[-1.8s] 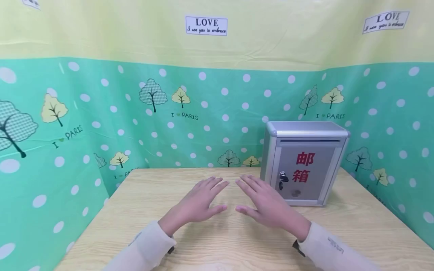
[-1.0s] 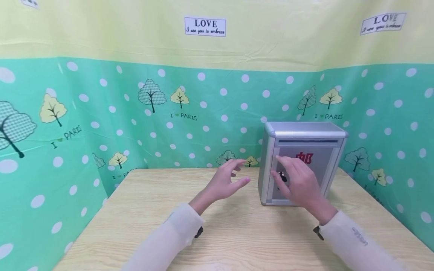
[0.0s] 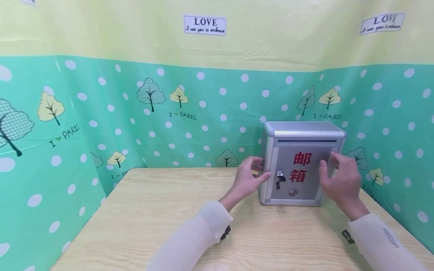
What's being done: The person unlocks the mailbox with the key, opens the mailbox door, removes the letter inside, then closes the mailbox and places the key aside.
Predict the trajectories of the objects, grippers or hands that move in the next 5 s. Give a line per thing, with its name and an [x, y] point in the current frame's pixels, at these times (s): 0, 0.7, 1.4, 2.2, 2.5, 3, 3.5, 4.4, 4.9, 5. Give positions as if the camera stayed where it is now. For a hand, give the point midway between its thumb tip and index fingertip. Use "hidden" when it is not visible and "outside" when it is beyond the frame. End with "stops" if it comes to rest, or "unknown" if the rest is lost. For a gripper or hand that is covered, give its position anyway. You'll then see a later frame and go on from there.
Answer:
silver metal mailbox: [301, 163] [302, 163] [302, 163] [300, 156] [295, 150] [275, 143] [248, 136] [229, 145] [226, 153] [226, 154]
bunch of black-headed keys: [280, 179] [280, 179] [280, 179] [275, 170] [270, 165] [250, 158] [227, 151] [210, 160] [207, 167] [207, 168]
left hand: [266, 168] [268, 169] [269, 168] [265, 159] [260, 153] [240, 146] [215, 139] [198, 149] [196, 156] [196, 157]
right hand: [328, 157] [333, 160] [333, 164] [332, 157] [326, 152] [305, 144] [277, 134] [254, 143] [250, 150] [249, 151]

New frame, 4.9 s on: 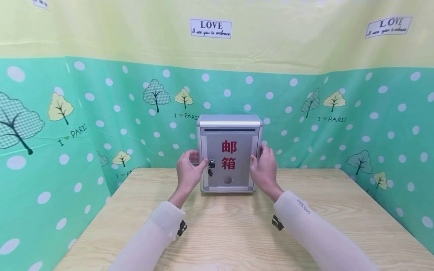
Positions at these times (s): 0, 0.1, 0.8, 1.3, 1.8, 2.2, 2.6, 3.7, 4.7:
right hand: [253, 151] [253, 152] [254, 154] [255, 152] [239, 155] [219, 161] [206, 168] [205, 172] [203, 172]

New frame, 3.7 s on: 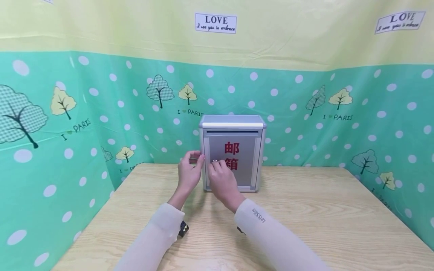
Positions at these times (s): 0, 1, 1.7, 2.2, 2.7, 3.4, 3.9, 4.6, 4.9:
bunch of black-headed keys: [214, 166] [214, 166] [213, 168] [214, 169] [213, 170] [212, 171] [213, 172] [215, 175] [217, 178]

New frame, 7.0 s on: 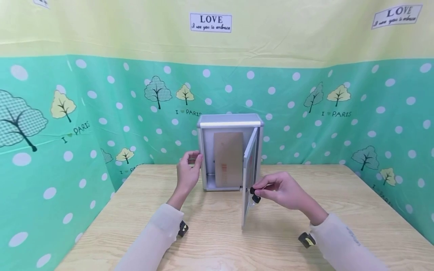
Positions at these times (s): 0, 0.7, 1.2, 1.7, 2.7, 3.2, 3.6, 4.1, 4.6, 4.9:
bunch of black-headed keys: [255, 196] [270, 197] stops
left hand: [198, 154] [197, 155] [198, 154] [222, 167] [219, 154] [220, 155] [218, 156] [221, 155] [221, 157] [217, 158]
right hand: [254, 194] [269, 193] stops

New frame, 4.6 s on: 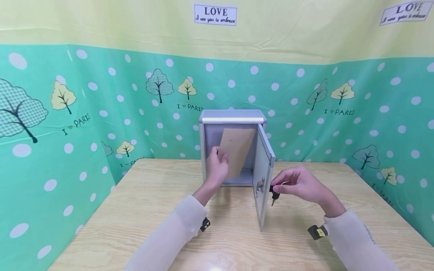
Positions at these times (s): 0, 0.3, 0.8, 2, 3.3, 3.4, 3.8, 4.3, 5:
brown paper envelope: [235, 153] [230, 155] [218, 155] [173, 150] [177, 180] [177, 180] [176, 182] [176, 184] [176, 187]
left hand: [223, 153] [219, 155] [207, 153] [160, 147] [164, 168] [164, 168] [163, 171] [161, 173] [166, 181]

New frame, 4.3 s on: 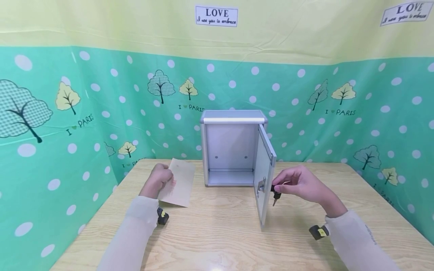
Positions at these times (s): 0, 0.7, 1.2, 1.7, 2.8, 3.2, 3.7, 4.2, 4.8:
brown paper envelope: [178, 183] [178, 186] [179, 187] [183, 193] stops
left hand: [163, 173] [167, 181] [164, 177] [169, 171] [193, 157] [198, 155] stops

